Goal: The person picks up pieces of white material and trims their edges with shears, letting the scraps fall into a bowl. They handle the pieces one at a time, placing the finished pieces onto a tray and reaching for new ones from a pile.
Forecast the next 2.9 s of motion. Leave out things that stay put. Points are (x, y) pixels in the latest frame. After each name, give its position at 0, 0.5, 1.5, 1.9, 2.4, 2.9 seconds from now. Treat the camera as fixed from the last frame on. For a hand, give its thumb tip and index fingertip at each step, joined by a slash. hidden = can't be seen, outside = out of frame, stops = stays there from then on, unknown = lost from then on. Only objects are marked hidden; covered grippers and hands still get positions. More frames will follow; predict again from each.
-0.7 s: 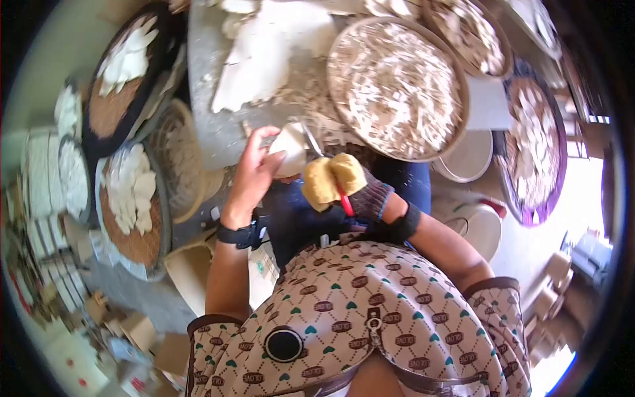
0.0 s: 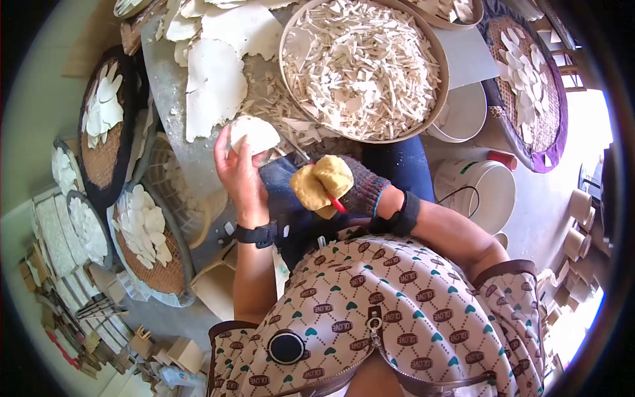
small flat white slice: (254, 134) (267, 137) (282, 143) (265, 138) (259, 142) (250, 176)
red-handled shears with yellow padding: (316, 175) (314, 172) (313, 160) (311, 165) (319, 171) (324, 204)
left hand: (247, 139)/(230, 126) (262, 136)/(251, 117) (278, 143)/(271, 122) (263, 141)/(252, 126) (251, 147)/(247, 127) (240, 183)/(240, 163)
right hand: (311, 201)/(308, 188) (314, 197)/(307, 184) (311, 176)/(308, 167) (308, 192)/(303, 175) (322, 171)/(309, 176) (330, 231)/(311, 201)

